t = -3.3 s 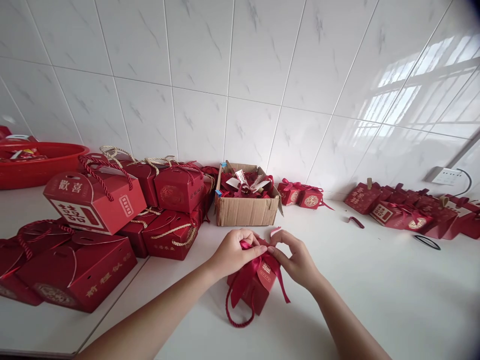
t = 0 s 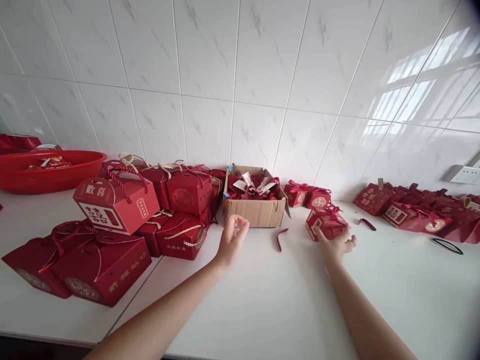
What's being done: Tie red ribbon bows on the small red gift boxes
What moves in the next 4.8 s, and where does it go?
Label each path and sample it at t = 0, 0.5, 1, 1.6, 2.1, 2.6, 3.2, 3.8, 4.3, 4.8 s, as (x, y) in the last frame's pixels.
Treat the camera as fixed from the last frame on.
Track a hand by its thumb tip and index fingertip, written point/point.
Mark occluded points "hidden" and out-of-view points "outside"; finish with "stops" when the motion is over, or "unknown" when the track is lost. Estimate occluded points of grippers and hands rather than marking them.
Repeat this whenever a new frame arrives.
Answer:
small red gift box with cord handles: (117, 202) (117, 202) (130, 191) (260, 252) (263, 255) stops
red satin ribbon: hidden hidden hidden hidden (275, 192) (283, 190) (296, 193) (257, 172) (271, 176) (294, 170)
right hand: (316, 225)/(347, 224) (276, 241)/(284, 220) (275, 246)/(282, 223) (295, 216)/(298, 207) (277, 191)/(277, 199) (290, 179)/(288, 187) (304, 179)/(303, 194) (319, 199)/(325, 208) unknown

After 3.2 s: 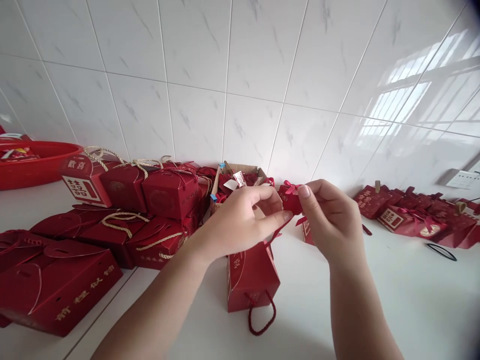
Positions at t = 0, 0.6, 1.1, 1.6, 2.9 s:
red satin ribbon: (291, 205) (241, 179) (261, 183) (288, 175) (379, 264)
left hand: (292, 210)/(280, 220) (171, 150)/(173, 147) (97, 126)/(77, 149) (160, 140)/(160, 140) (240, 238)/(238, 228)
right hand: (302, 188)/(299, 206) (319, 213)/(325, 223) unknown

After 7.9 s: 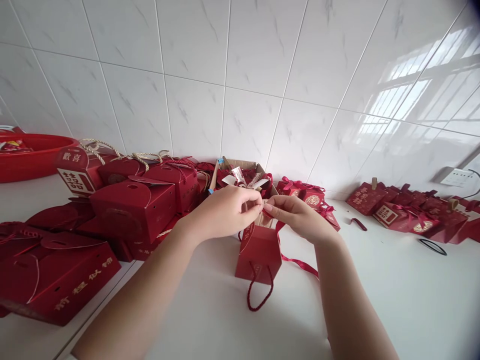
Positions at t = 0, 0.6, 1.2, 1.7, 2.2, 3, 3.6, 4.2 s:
small red gift box with cord handles: (258, 254) (256, 251) (253, 253) (256, 255) (256, 255) (255, 254) (252, 253) (248, 252)
red satin ribbon: (289, 259) (292, 260) (284, 264) (284, 264) (284, 264) (249, 217) (242, 223) (236, 223)
left hand: (262, 208)/(257, 219) (246, 239)/(234, 241) (242, 229)/(234, 233) (247, 230)/(240, 237) (243, 222)/(243, 224) (236, 176)/(236, 181) (228, 177)/(222, 185) (225, 164)/(223, 169)
right hand: (266, 205)/(261, 219) (294, 192)/(292, 204) (253, 220)/(257, 227) (251, 222)/(252, 228) (251, 222)/(249, 225) (253, 224)/(257, 230) (273, 223)/(264, 223) (275, 242)/(262, 222)

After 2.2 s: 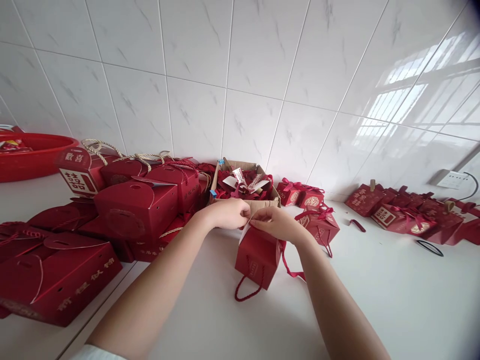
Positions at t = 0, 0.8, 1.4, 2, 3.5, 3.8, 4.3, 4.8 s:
small red gift box with cord handles: (258, 255) (257, 254) (254, 254) (251, 252) (249, 269) stops
red satin ribbon: (286, 264) (252, 218) (245, 224) (240, 223) (285, 233) (284, 231) (288, 220) (288, 221)
left hand: (245, 223)/(245, 225) (239, 178)/(239, 182) (232, 179)/(226, 186) (229, 166)/(228, 170) (222, 162)/(229, 167) (235, 175)/(238, 170) (244, 174)/(252, 162) (251, 176)/(253, 174)
right hand: (252, 222)/(250, 226) (254, 225)/(259, 230) (274, 224)/(266, 224) (277, 242)/(264, 223) (345, 179)/(317, 196) (322, 187)/(309, 184) (307, 192)/(309, 171) (308, 195)/(312, 168)

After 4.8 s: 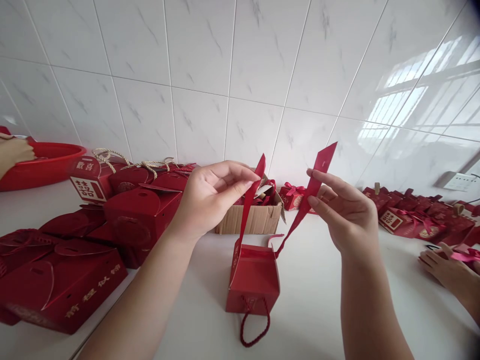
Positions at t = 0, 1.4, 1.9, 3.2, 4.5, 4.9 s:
small red gift box with cord handles: (253, 280) (253, 280) (253, 280) (253, 280) (256, 262) (257, 255)
red satin ribbon: (293, 226) (294, 221) (276, 205) (271, 219) (258, 235) (261, 233)
left hand: (255, 182)/(258, 181) (260, 184)/(257, 176) (281, 201)/(269, 182) (273, 210)/(274, 198) (198, 220)/(205, 213) (191, 216)/(202, 212)
right hand: (312, 201)/(315, 173) (318, 192)/(320, 170) (285, 202)/(286, 185) (285, 223)/(266, 225) (328, 243)/(333, 250) (336, 242)/(340, 249)

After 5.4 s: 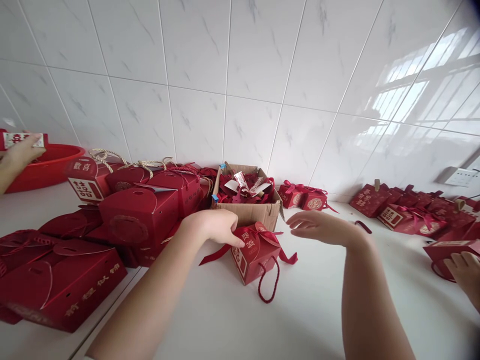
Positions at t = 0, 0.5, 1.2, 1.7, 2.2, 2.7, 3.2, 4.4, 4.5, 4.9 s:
red satin ribbon: (261, 232) (263, 235) (264, 233) (266, 234) (266, 235) (266, 235) (267, 235) (266, 235) (266, 234) (271, 224)
left hand: (243, 244)/(229, 237) (249, 244)/(241, 234) (249, 245)/(235, 238) (255, 245)/(239, 234) (244, 241)/(233, 232) (246, 243)/(232, 233) (263, 249)/(244, 243) (262, 245)/(235, 243) (262, 244)/(236, 238) (278, 222)/(268, 223)
right hand: (293, 230)/(289, 227) (273, 243)/(282, 238) (275, 236)/(289, 239) (278, 233)/(293, 243) (283, 237)/(294, 243) (282, 237)/(297, 243) (282, 236)/(295, 244) (282, 235)/(295, 245) (283, 234)/(294, 246) (280, 224)/(275, 229)

